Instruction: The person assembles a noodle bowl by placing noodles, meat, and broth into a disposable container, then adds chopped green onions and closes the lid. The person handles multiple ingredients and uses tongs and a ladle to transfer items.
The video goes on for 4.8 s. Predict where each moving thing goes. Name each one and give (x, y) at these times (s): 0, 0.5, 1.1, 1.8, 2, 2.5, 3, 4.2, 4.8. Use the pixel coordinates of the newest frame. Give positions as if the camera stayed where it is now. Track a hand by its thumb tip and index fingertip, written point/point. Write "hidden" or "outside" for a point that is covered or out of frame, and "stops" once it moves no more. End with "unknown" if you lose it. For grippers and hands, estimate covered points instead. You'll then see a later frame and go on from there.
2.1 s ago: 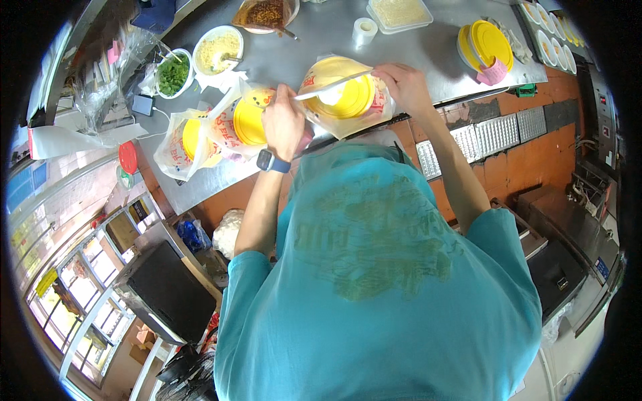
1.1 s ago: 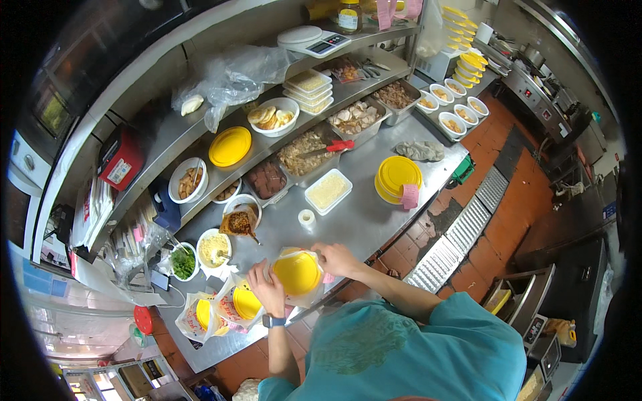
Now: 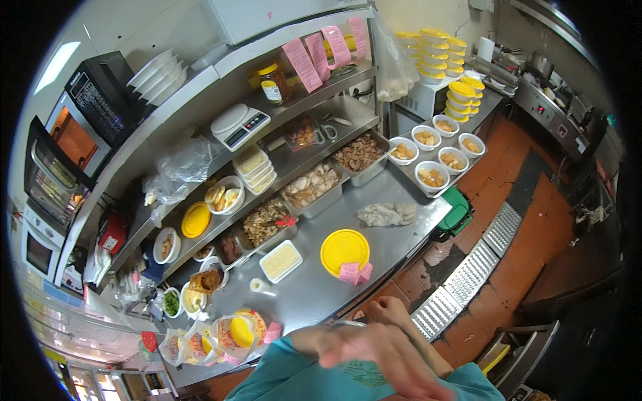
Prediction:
white microwave's door: (276, 14) (276, 14) (276, 14) (276, 14) (276, 14) (276, 14) (276, 14) (158, 53) (172, 62)
left hand: (314, 358)/(405, 400) (338, 287)/(338, 298) (388, 246)/(386, 246) (385, 253)/(385, 249) (388, 251)/(392, 247) (394, 262)/(399, 262) (405, 228)/(408, 229) (238, 72)/(230, 76) (260, 15)/(287, 14)
right hand: (376, 305)/(377, 307) (394, 220)/(394, 227) (387, 197)/(393, 206) (359, 142)/(362, 150) (365, 108)/(362, 112) (435, 183)/(433, 185) (396, 57)/(395, 52) outside outside

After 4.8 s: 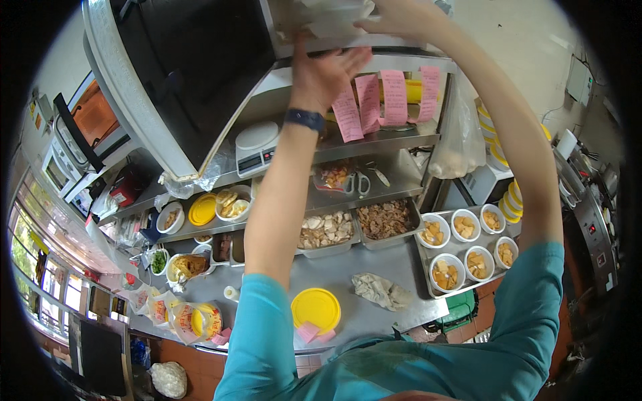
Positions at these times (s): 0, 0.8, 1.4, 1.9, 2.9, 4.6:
rectangular plastic box of noodles: (329, 18) (371, 307) (365, 312) (365, 316) (360, 311) hidden
left hand: (298, 36)/(341, 40) (365, 298)/(367, 287) (337, 300)/(360, 293) (329, 302)/(361, 293) (324, 298)/(350, 289) (267, 280)/(269, 284)
right hand: (352, 17)/outside (384, 299)/(387, 280) (378, 313)/(380, 293) (382, 310)/(381, 298) (370, 312)/(372, 290) (388, 84)/(380, 77)

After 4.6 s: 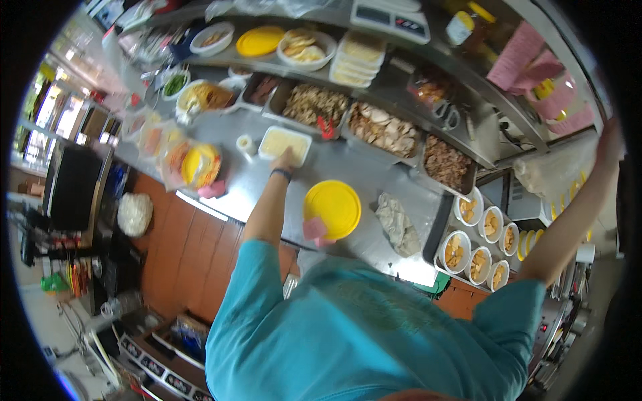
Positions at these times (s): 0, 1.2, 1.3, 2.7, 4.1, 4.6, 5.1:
white disposable bowl of tofu and meat: (455, 252) (455, 252) (455, 252) (448, 245) (278, 241) (286, 196) (296, 179)
red-handled metal tongs: (324, 123) (324, 123) (324, 123) (324, 123) (324, 123) (324, 108) (330, 124)
left hand: (289, 145)/(286, 150) (435, 69)/outside (451, 65)/outside (345, 250)/(350, 246) (256, 242)/(266, 234) (254, 190)/(264, 186) (267, 167)/(273, 166)

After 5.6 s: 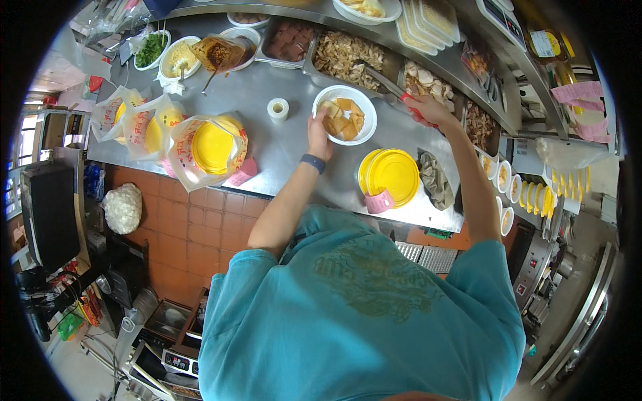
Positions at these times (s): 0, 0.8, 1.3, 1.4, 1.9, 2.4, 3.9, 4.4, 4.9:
white disposable bowl of tofu and meat: (344, 115) (352, 118) (343, 124) (345, 125) (367, 127) (367, 129) (451, 173) (458, 163) (456, 170)
red-handled metal tongs: (393, 88) (405, 117) (443, 112) (442, 109) (449, 135) (440, 169) (495, 160) (489, 185) (505, 170)
left hand: (324, 109)/(325, 108) (330, 108)/(338, 105) (322, 116)/(330, 112) (325, 117)/(332, 113) (347, 114)/(355, 112) (346, 115)/(356, 113) (444, 163)/(445, 160) (450, 149)/(453, 151) (450, 153)/(451, 154)
right hand: (404, 99)/(412, 113) (422, 150)/(421, 152) (447, 136)/(453, 141) (445, 127)/(451, 134) (455, 152)/(447, 159) (456, 198)/(452, 201) (494, 163)/(490, 170) (497, 202)/(492, 205) (506, 184)/(501, 186)

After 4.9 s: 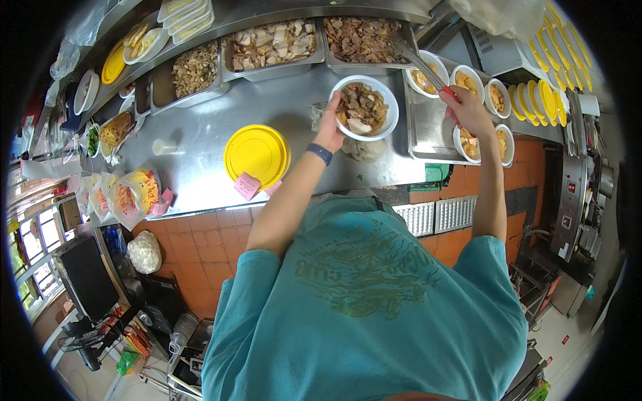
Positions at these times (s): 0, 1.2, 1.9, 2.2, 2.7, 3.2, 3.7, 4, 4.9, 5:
white disposable bowl of tofu and meat: (363, 108) (202, 315) (250, 382) (252, 385) (248, 394) outside outside outside outside outside
left hand: (335, 93)/(350, 93) (207, 334)/(201, 319) (265, 390)/(260, 384) (264, 391)/(262, 387) (258, 400)/(262, 395) outside outside outside outside outside
right hand: (440, 93)/(441, 100) (178, 268)/(175, 265) (220, 390)/(218, 397) (233, 393)/(232, 394) (240, 396)/(235, 394) (227, 400)/(222, 396) outside outside outside outside

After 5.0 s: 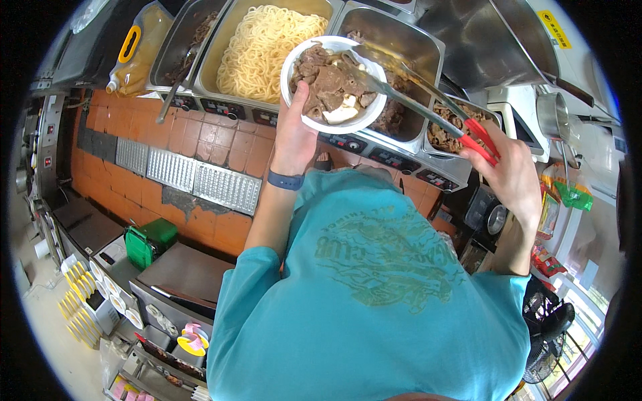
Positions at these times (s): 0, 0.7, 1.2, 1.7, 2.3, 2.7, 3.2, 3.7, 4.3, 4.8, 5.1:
white disposable bowl of tofu and meat: (333, 85) (313, 91) (313, 80) (413, 58) (452, 58) (452, 50) (454, 47) (452, 48) (470, 46) (477, 44) hidden
red-handled metal tongs with loop end: (426, 103) (426, 87) (397, 122) (411, 132) stops
long metal ladle: (550, 78) (550, 78) (550, 78) (540, 76) (535, 70) (541, 73) (541, 75) (545, 76) (569, 93) (555, 122) (555, 128)
left hand: (294, 82)/(311, 73) (269, 94)/(285, 77) (254, 85)/(275, 69) (364, 33)/(384, 31) (418, 26)/(431, 30) (419, 20)/(432, 23) (423, 17)/(436, 22) (421, 20)/(434, 24) (442, 10)/(455, 21) outside/(463, 15) unknown
right hand: (459, 151)/(473, 133) (450, 126)/(460, 116) (418, 130)/(424, 117) (564, 95)/(569, 103) (562, 104)/(565, 106) (573, 130)/(574, 120) (575, 145)/(571, 143) (574, 143)/(573, 137) (605, 203)/(610, 187) (587, 255)/(601, 235) (582, 254)/(595, 234)

